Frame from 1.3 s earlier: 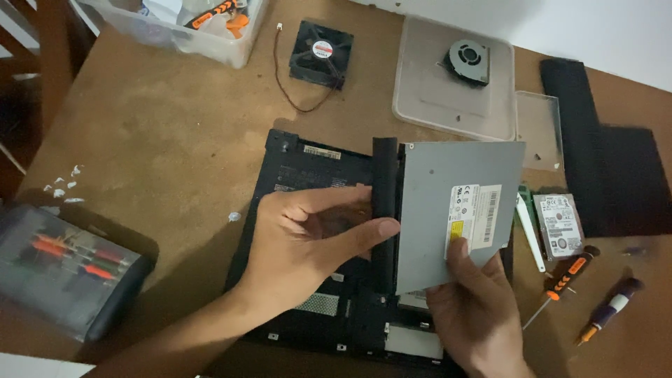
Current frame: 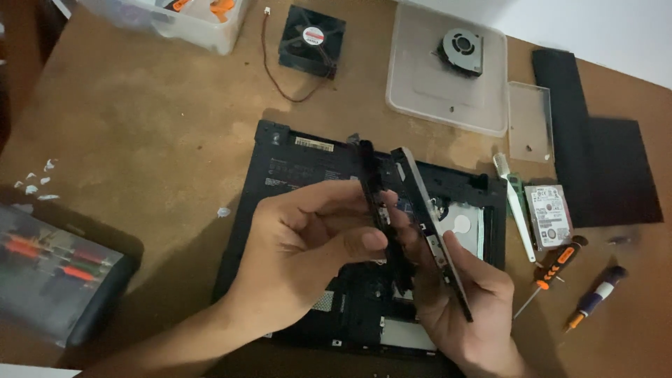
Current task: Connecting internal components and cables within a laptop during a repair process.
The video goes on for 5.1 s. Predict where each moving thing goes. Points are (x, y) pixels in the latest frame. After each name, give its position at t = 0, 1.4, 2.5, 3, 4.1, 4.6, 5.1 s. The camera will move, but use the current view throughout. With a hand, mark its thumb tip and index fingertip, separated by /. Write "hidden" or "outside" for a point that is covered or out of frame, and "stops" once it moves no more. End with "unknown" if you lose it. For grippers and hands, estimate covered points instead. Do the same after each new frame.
silver laptop optical drive: (433, 231) (450, 222) (459, 217) (465, 215) (442, 231) (425, 294) (341, 301)
black plastic drive bezel strip: (382, 215) (382, 219) (391, 221) (385, 219) (383, 208) (363, 244) (348, 273)
left hand: (385, 239)/(393, 199) (385, 238)/(371, 217) (395, 238)/(388, 220) (390, 237)/(387, 216) (375, 228)/(375, 208) (387, 291)/(403, 317) (361, 277)/(345, 276)
right hand: (450, 240)/(407, 214) (469, 252)/(453, 201) (473, 249)/(457, 199) (476, 244)/(465, 199) (471, 245)/(442, 253) (426, 262)/(363, 259) (437, 259)/(426, 290)

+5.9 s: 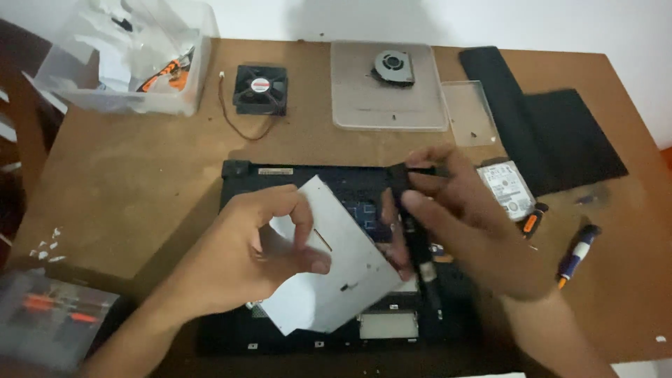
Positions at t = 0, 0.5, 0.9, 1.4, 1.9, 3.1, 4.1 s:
silver laptop optical drive: (320, 260) (274, 284) (257, 335) (265, 318) (254, 324) (262, 323) (289, 291)
black plastic drive bezel strip: (416, 239) (407, 238) (355, 258) (391, 218) (422, 226) (364, 280) (348, 279)
left hand: (335, 258)/(292, 247) (283, 277)/(251, 239) (277, 317)/(268, 262) (288, 279)/(291, 271) (275, 298)/(260, 260) (274, 327)/(249, 265) (318, 295)/(259, 256)
right hand: (410, 205)/(404, 167) (393, 237)/(368, 189) (351, 270)/(350, 246) (398, 220)/(388, 213) (407, 227)/(407, 210) (371, 274)/(368, 224) (355, 270)/(342, 240)

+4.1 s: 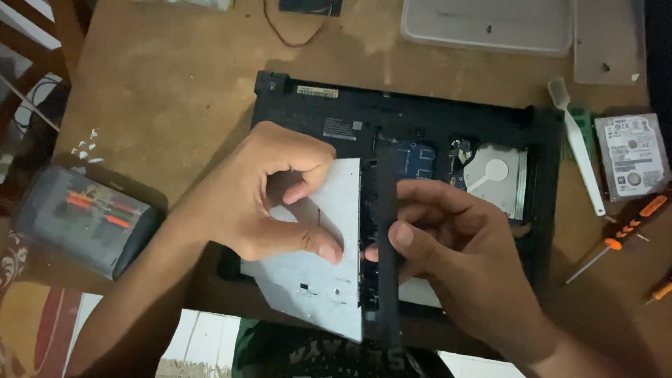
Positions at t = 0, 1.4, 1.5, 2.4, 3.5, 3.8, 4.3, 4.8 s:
silver laptop optical drive: (313, 247) (324, 232) (324, 231) (309, 252) (318, 254) (320, 247) (324, 232) (319, 234)
black plastic drive bezel strip: (387, 242) (386, 215) (386, 216) (408, 236) (389, 235) (392, 239) (386, 221) (395, 211)
left hand: (347, 258)/(281, 199) (362, 243)/(291, 205) (363, 244)/(288, 205) (346, 249)/(280, 195) (359, 270)/(282, 212) (361, 270)/(284, 215) (357, 250)/(278, 205) (353, 249)/(273, 199)
right hand: (399, 234)/(388, 192) (394, 217)/(393, 185) (393, 216)/(391, 187) (428, 274)/(405, 253) (426, 285)/(393, 253) (422, 275)/(395, 259) (411, 248)/(378, 224) (396, 244)/(418, 161)

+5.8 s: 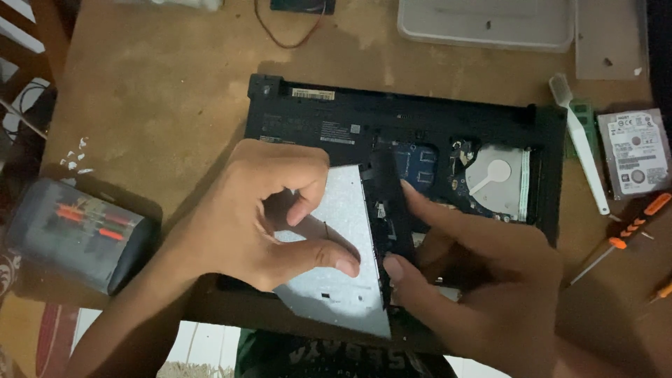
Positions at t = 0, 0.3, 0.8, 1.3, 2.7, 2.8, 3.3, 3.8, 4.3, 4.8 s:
silver laptop optical drive: (329, 248) (311, 279) (278, 301) (267, 304) (260, 278) (263, 276) (251, 299) (258, 307) (271, 298) (285, 293)
black plastic drive bezel strip: (397, 236) (403, 248) (400, 258) (391, 265) (414, 274) (416, 276) (428, 260) (427, 254) (402, 265) (386, 289)
left hand: (362, 270)/(284, 221) (336, 302)/(267, 234) (278, 319)/(254, 236) (261, 316)/(248, 219) (256, 284)/(244, 207) (267, 282)/(245, 209) (248, 298)/(250, 212) (261, 310)/(253, 224) (285, 306)/(263, 229) (312, 293)/(270, 223)
right hand: (390, 262)/(407, 188) (395, 274)/(412, 199) (392, 289)/(413, 214) (389, 298)/(407, 231) (407, 314)/(404, 239) (402, 313)/(414, 260) (429, 267)/(422, 246) (430, 274)/(431, 269) (412, 327)/(414, 263) (415, 362)/(387, 318)

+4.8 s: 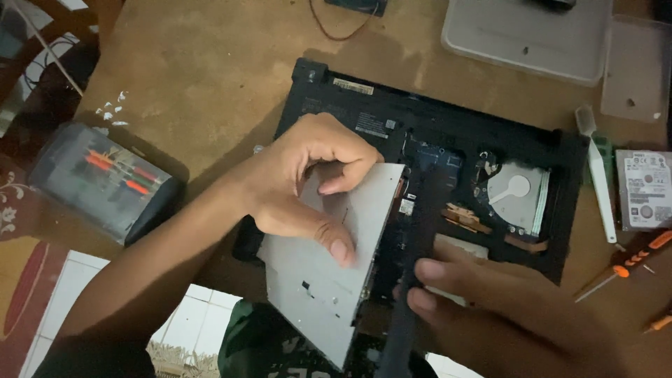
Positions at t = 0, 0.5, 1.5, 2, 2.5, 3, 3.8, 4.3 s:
silver laptop optical drive: (326, 257) (327, 254) (347, 221) (360, 221) (362, 216) (373, 165) (400, 77) (603, 72)
black plastic drive bezel strip: (415, 273) (418, 274) (420, 223) (415, 232) (421, 217) (430, 135) outside (389, 55)
left hand: (354, 260)/(317, 191) (363, 260)/(311, 191) (389, 236)/(319, 187) (390, 237)/(334, 193) (405, 230)/(344, 192) (382, 145)/(324, 148) (257, 23)/outside outside
right hand: (438, 344)/(413, 300) (440, 325)/(422, 289) (419, 254)/(446, 191) (412, 256)/(439, 185) (419, 235)/(439, 165) (437, 229)/(448, 167) (477, 138)/(469, 182) outside/(661, 55)

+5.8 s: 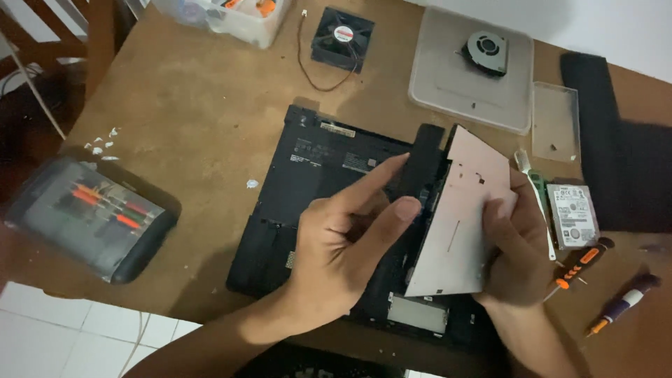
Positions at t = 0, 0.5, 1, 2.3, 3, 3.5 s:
silver laptop optical drive: (464, 215) (457, 211) (454, 213) (457, 223) stops
black plastic drive bezel strip: (410, 194) (405, 199) (399, 199) (393, 202) stops
left hand: (406, 211)/(410, 158) (405, 211)/(406, 157) (399, 206)/(402, 155) (396, 208)/(399, 159) (393, 208)/(396, 159) (394, 208)/(394, 161)
right hand: (495, 203)/(489, 176) (491, 203)/(497, 174) (486, 201)/(489, 172) (489, 211)/(498, 182) (488, 210)/(497, 178) (482, 213)/(492, 180)

